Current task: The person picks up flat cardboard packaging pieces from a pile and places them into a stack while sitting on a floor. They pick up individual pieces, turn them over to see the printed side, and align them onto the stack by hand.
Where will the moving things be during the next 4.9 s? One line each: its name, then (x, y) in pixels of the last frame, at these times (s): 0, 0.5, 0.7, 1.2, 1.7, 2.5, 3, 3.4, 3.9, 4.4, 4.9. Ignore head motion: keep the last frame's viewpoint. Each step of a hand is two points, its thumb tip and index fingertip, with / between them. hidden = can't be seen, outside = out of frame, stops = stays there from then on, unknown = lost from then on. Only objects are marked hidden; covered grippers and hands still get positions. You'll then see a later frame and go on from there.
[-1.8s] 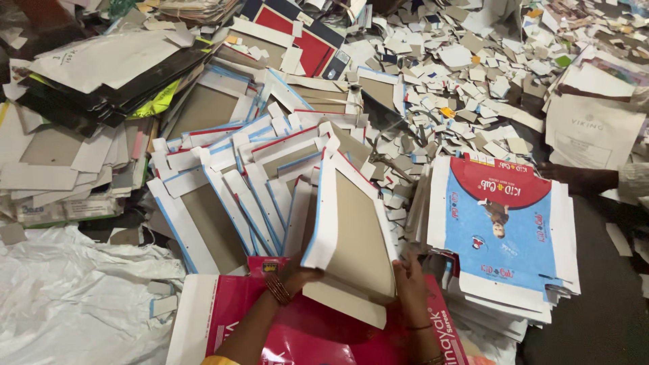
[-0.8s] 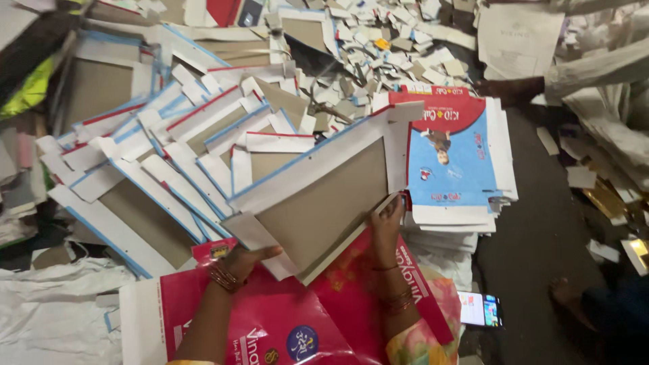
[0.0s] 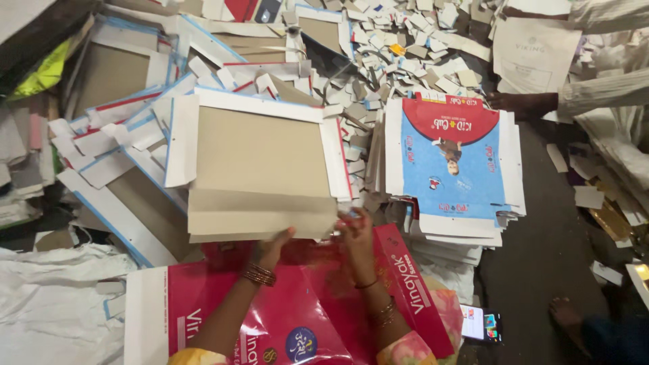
blue and red Kid Cub cardboard box piece: (262, 165) (330, 166) (309, 147) (331, 164) (295, 152) (290, 168) (275, 131) (295, 152) (296, 166) (290, 153) (305, 167)
left hand: (292, 230)/(288, 229) (286, 219)/(288, 207) (281, 214)/(281, 207) (290, 225)/(293, 214) (295, 228)/(292, 225) (290, 226)/(291, 222) (277, 213)/(275, 211) (297, 232)/(297, 223) (287, 232)/(285, 221) (259, 232)/(265, 219) (234, 222)/(245, 212)
right hand: (341, 224)/(353, 208) (338, 224)/(342, 207) (327, 223)/(329, 211) (348, 218)/(351, 221) (340, 223)/(339, 211) (336, 232)/(328, 225) (319, 241)/(318, 236) (356, 220)/(337, 216) (328, 243)/(321, 240) (368, 210)/(381, 222) (379, 220)/(374, 212)

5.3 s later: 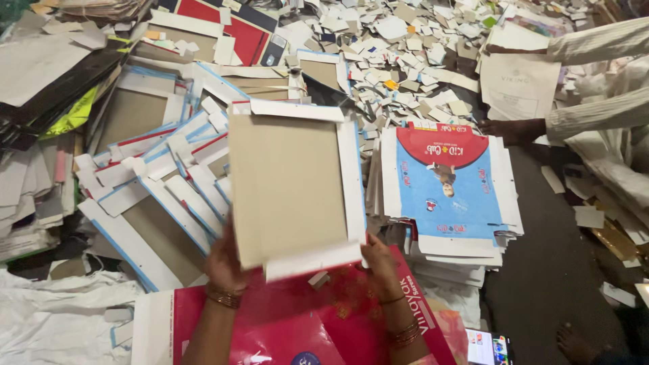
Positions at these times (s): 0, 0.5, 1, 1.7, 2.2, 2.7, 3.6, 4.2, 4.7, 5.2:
blue and red Kid Cub cardboard box piece: (294, 188) (233, 246) (224, 238) (305, 211) (326, 220) (305, 170) (368, 210) (330, 193) (334, 237) (324, 231)
left hand: (223, 242)/(235, 216) (327, 278)/(327, 269) (316, 267)/(313, 267) (304, 275)/(299, 270) (307, 281)/(301, 271) (268, 260)/(267, 276) (301, 280)/(319, 267) (252, 247)/(244, 228) (241, 245)/(231, 219) (230, 238)/(226, 220)
right hand: (362, 246)/(357, 234) (314, 267)/(309, 273) (308, 274)/(302, 274) (341, 253)/(346, 234) (336, 260)/(361, 235) (342, 250)/(341, 252) (420, 236)/(391, 225) (451, 238)/(428, 213) (451, 247)/(430, 232) (426, 237)/(423, 231)

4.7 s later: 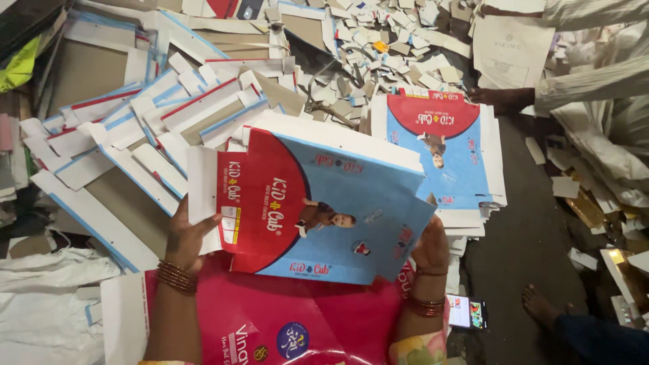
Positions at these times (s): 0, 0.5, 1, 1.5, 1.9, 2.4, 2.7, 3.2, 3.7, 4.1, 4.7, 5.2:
blue and red Kid Cub cardboard box piece: (319, 208) (308, 202) (307, 155) (309, 180) (323, 220) (284, 146) (264, 136) (464, 124) (434, 149) (434, 155) stops
blue and red Kid Cub cardboard box piece: (276, 171) (276, 171) (276, 171) (276, 171) (276, 171) (276, 171) (276, 171) (276, 171) (276, 171) (231, 218) (118, 140) (243, 167)
left hand: (221, 217)/(208, 189) (208, 209)/(202, 190) (216, 205)/(207, 196) (236, 210)/(230, 195) (196, 215)/(230, 204) (216, 201)/(208, 193) (223, 206)/(220, 198) (268, 219)/(272, 204) (272, 228)/(281, 223) (232, 212)/(224, 196) (200, 188)/(192, 185) (275, 213)/(276, 208)
right hand: (437, 217)/(417, 202) (412, 207)/(410, 201) (385, 209)/(385, 191) (382, 211)/(380, 206) (407, 225)/(400, 219) (386, 207)/(385, 187) (327, 236)/(309, 219) (469, 205)/(481, 198) (460, 208)/(489, 219) (317, 239)/(315, 233) (298, 253)/(296, 229) (312, 228)/(311, 232)

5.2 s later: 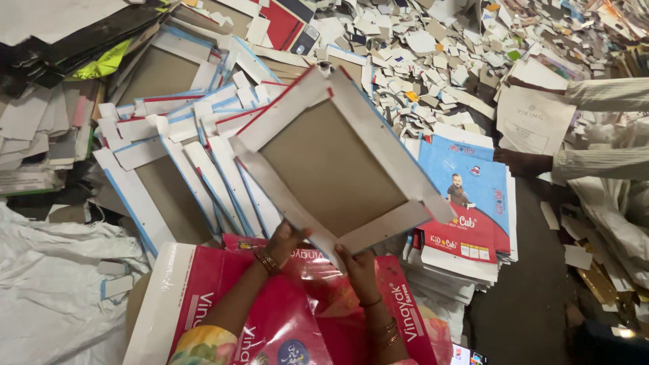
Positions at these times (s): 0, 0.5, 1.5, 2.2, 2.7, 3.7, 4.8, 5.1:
blue and red Kid Cub cardboard box piece: (333, 167) (311, 183) (272, 177) (315, 213) (263, 202) (277, 203) (293, 210) (282, 209)
left hand: (306, 228)/(306, 224) (325, 251)/(322, 249) (315, 237)/(313, 242) (299, 267)/(309, 249) (251, 232)/(251, 233) (310, 262)/(309, 262) (313, 266)/(312, 268) (309, 264)/(307, 271)
right hand: (339, 248)/(336, 252) (322, 270)/(317, 264) (321, 282)/(324, 280) (357, 238)/(355, 233) (321, 268)/(320, 242) (313, 271)/(312, 278) (311, 279)/(307, 269) (309, 279)/(307, 276)

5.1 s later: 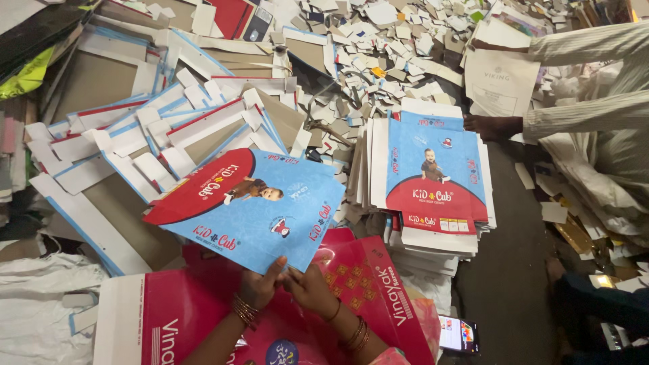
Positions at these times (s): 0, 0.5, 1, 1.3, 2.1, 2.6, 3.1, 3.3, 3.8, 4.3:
blue and red Kid Cub cardboard box piece: (250, 206) (264, 202) (306, 229) (283, 191) (260, 207) (254, 177) (242, 178) (248, 164) (345, 227) (272, 184)
left hand: (282, 260)/(281, 267) (286, 263)/(285, 265) (234, 244)/(254, 214) (209, 236)/(217, 212) (206, 238)/(211, 225) (198, 233)/(177, 218) (264, 233)/(263, 232) (269, 240)/(268, 238) (287, 259)/(290, 253) (239, 229)/(247, 229)
right hand: (283, 276)/(281, 273) (287, 283)/(287, 281) (335, 248)/(327, 240) (380, 231)/(361, 219) (334, 228)/(341, 218) (322, 236)/(319, 230) (313, 251)/(303, 242) (337, 223)/(334, 211) (346, 223)/(348, 212) (342, 233)/(341, 218)

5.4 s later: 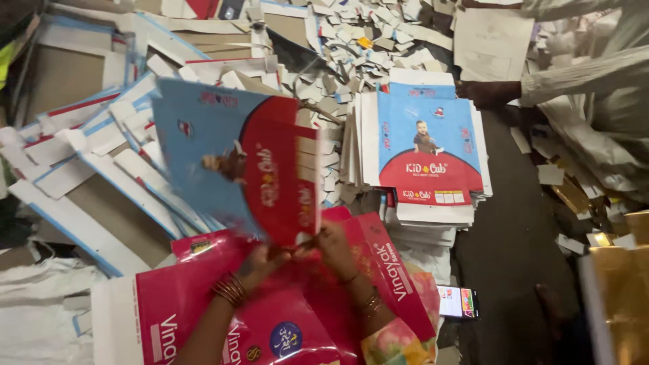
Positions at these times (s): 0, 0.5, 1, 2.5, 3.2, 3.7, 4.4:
blue and red Kid Cub cardboard box piece: (238, 162) (217, 173) (186, 193) (268, 241) (280, 168) (225, 144) (261, 195)
left hand: (289, 254)/(291, 241) (281, 260)/(285, 264) (276, 251)/(274, 255) (308, 300)/(309, 290) (294, 231)/(294, 233) (271, 214)/(268, 231) (280, 246)/(281, 242)
right hand: (313, 230)/(302, 228) (290, 256)/(286, 251) (282, 268)/(285, 259) (320, 301)/(324, 283) (304, 238)/(306, 226) (279, 236)/(280, 224) (286, 262)/(284, 250)

